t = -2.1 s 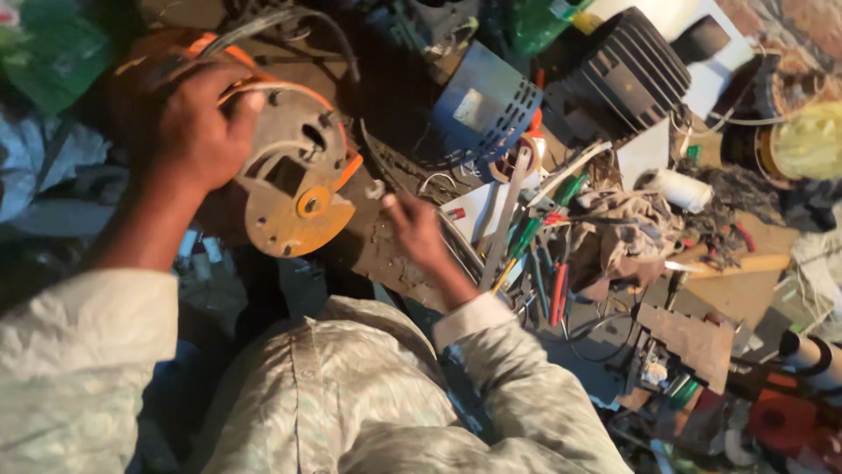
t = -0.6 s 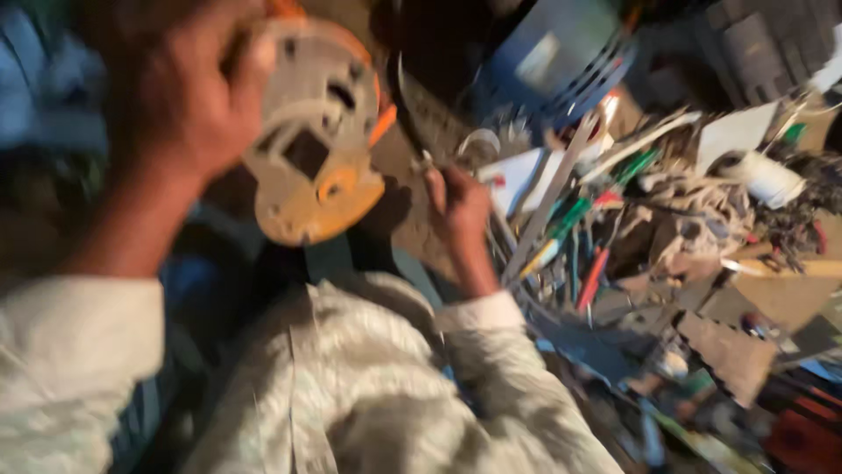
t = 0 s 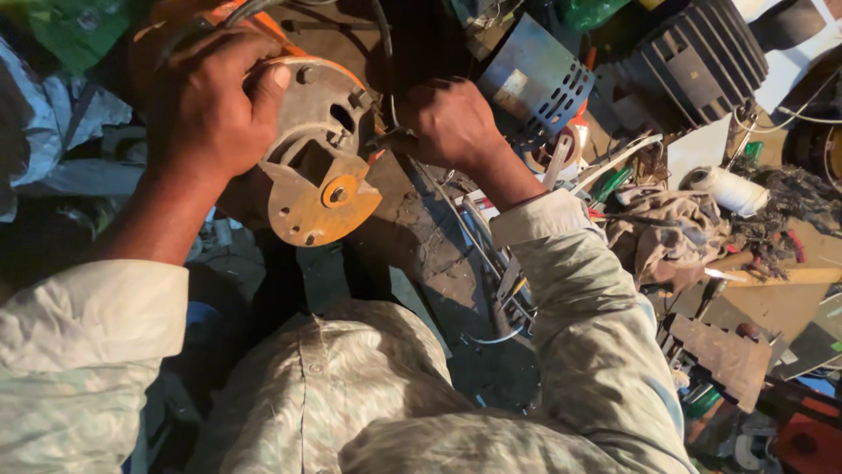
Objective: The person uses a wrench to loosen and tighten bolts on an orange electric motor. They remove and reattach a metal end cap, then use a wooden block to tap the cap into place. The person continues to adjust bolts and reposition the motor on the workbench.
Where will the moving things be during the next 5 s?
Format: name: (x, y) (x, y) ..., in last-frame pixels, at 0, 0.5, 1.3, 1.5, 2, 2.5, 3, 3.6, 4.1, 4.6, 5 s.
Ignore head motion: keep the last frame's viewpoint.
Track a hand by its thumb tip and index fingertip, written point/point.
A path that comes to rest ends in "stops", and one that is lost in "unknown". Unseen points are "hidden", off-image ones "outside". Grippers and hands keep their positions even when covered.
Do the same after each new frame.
orange electric motor: (276, 105) (274, 102) (271, 104) (275, 102) (273, 106) (271, 101) (269, 98) (267, 108) (266, 103) (315, 172) (309, 157)
small steel wrench: (392, 137) (385, 148) (414, 155) (395, 133) (380, 130) (373, 137) (377, 158) (387, 131) (480, 236) (472, 290) (385, 302)
left hand: (276, 74)/(268, 61) (268, 81)/(265, 62) (286, 74)/(278, 59) (285, 74)/(279, 53) (289, 76)/(283, 58) (276, 88)/(269, 66) (268, 101)/(255, 89) (269, 86)/(266, 64) (307, 105)/(309, 64) (406, 229)/(427, 205) (394, 234)/(418, 186)
right hand: (386, 149)/(415, 123) (396, 149)/(405, 120) (409, 166)/(438, 155) (386, 150)/(419, 121) (378, 139)/(387, 106) (393, 127)/(379, 112) (400, 138)/(378, 119) (401, 122)/(396, 101) (474, 241)/(461, 241) (471, 306)/(454, 297) (384, 311)/(368, 304)

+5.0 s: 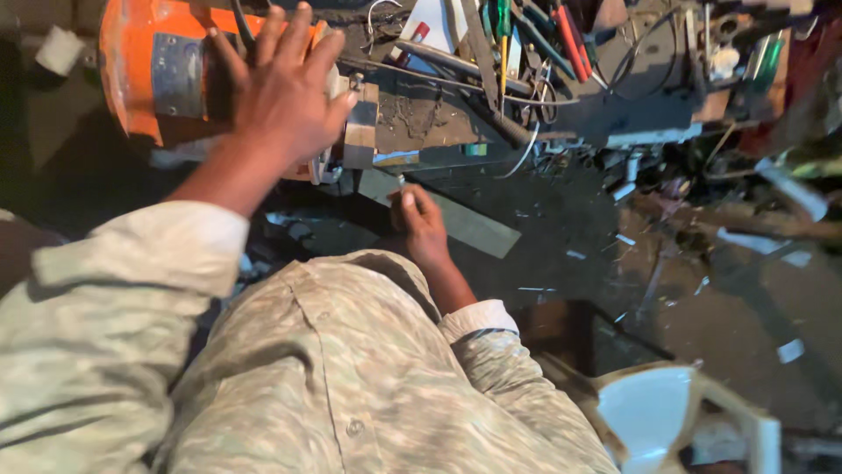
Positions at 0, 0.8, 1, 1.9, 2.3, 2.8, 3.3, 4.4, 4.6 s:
orange electric motor: (224, 82) (233, 90) (229, 88) (220, 80) (256, 104) (228, 92) stops
small steel wrench: (401, 186) (333, 182) (331, 180) (341, 190) (362, 202) (386, 216) (350, 202) stops
left hand: (350, 101)/(336, 41) (315, 134)/(305, 66) (312, 138)/(303, 67) (309, 186)/(320, 70) (339, 166)/(346, 63) (331, 168)/(325, 74) (315, 182)/(324, 71) (318, 178)/(315, 73) (318, 179)/(317, 73)
right hand: (406, 193)/(390, 199) (329, 170)/(320, 181) (325, 176)/(317, 176) (330, 182)/(326, 191) (356, 204)/(355, 212) (388, 221)/(381, 248) (353, 213)/(345, 231) (346, 203)/(336, 219) (347, 200)/(337, 216)

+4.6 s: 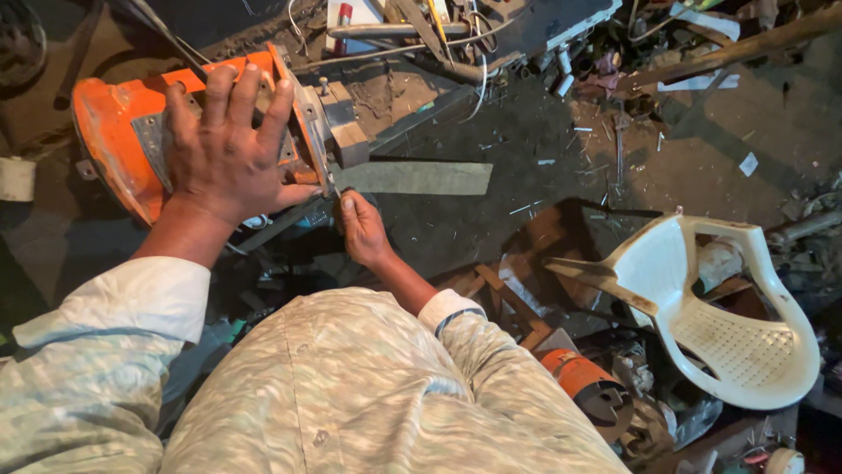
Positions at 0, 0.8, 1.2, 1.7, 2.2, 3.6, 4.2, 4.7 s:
orange electric motor: (207, 136) (211, 138) (237, 140) (227, 131) (208, 134) (212, 135) (213, 137) (207, 143)
small steel wrench: (339, 194) (346, 187) (382, 183) (392, 181) (359, 46) (279, 32) outside hidden
left hand: (317, 186)/(279, 89) (319, 196)/(295, 85) (326, 182)/(301, 72) (333, 171)/(292, 72) (249, 95)/(180, 43) (260, 129)/(217, 82) (262, 110)/(194, 68) (215, 90)/(175, 85)
right hand: (343, 195)/(339, 214) (349, 194)/(346, 216) (380, 185)/(378, 213) (391, 178)/(395, 196) (378, 66)/(374, 55) (286, 16)/(295, 38) outside/(374, 10) (333, 114)/(319, 85)

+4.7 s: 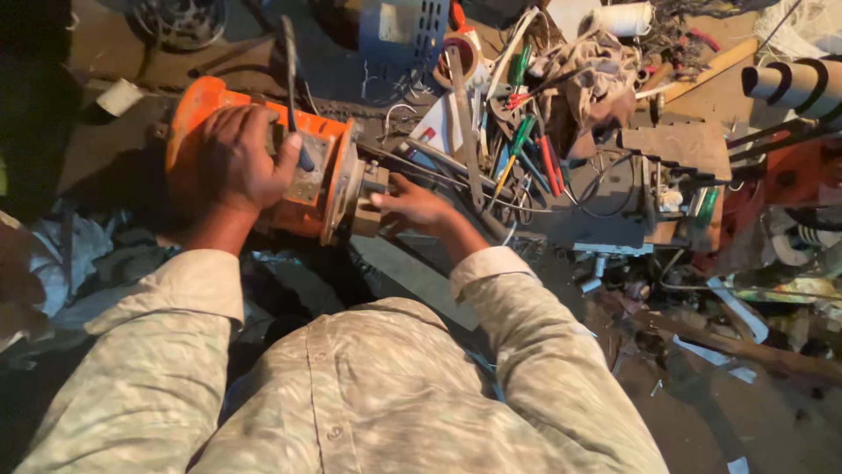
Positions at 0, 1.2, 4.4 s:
long wooden plank: (414, 280) (414, 280) (464, 311)
left hand: (298, 138)/(275, 120) (311, 123)/(287, 110) (384, 293)/(365, 234)
right hand: (376, 200)/(385, 173) (372, 196)/(382, 142) (403, 310)/(413, 284)

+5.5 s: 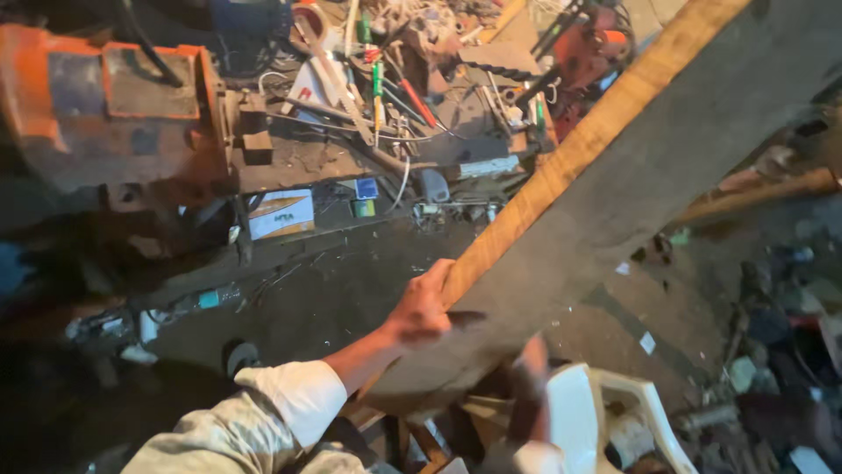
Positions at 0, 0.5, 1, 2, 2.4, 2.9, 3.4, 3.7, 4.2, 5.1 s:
long wooden plank: (579, 224) (448, 273) (548, 399) (441, 311) (557, 449) (215, 337) (418, 284) (443, 335) (359, 383) (319, 256)
left hand: (470, 311)/(459, 266) (422, 294)/(396, 302) (552, 394)/(521, 370) (416, 325)/(381, 336) (579, 439)/(541, 413) (225, 310)/(220, 316) (366, 308)/(350, 305) (409, 339)/(380, 338) (375, 336)/(354, 351) (292, 237)/(305, 251)
right hand: (503, 339)/(505, 315) (423, 355)/(436, 331) (496, 420)/(499, 399) (410, 379)/(410, 365) (471, 439)/(480, 427) (236, 396)/(254, 356) (375, 366)/(405, 330) (394, 391)/(406, 375) (375, 381)/(371, 371) (357, 240)/(347, 249)

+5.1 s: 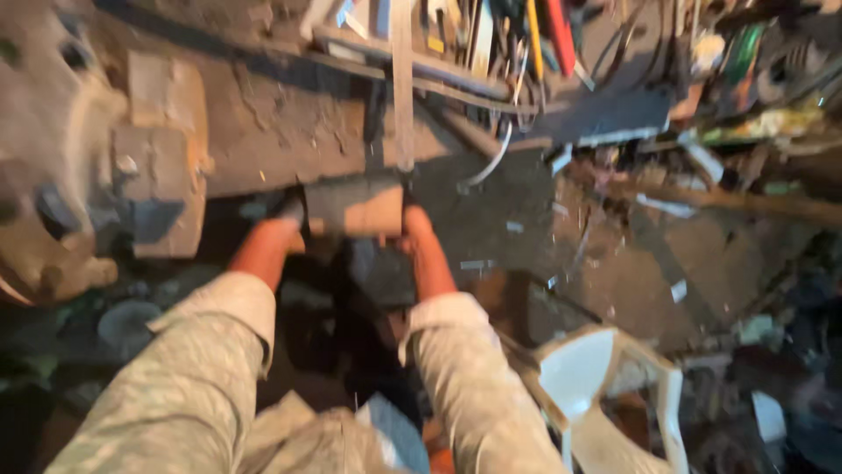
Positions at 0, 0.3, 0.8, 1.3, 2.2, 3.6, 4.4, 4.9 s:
orange electric motor: (46, 151) (46, 151) (46, 151) outside outside outside outside outside
long wooden plank: (349, 211) (303, 193) stops
left hand: (313, 183)/(331, 200) (275, 183)/(293, 200) (240, 222)/(248, 237) outside outside outside outside outside
right hand: (401, 188)/(385, 191) (389, 187)/(379, 195) (374, 236)/(374, 236) (159, 170)/(162, 11) (320, 179)/(315, 169) (427, 101)/(349, 126) (302, 193)/(301, 174) (247, 223)/(248, 55)

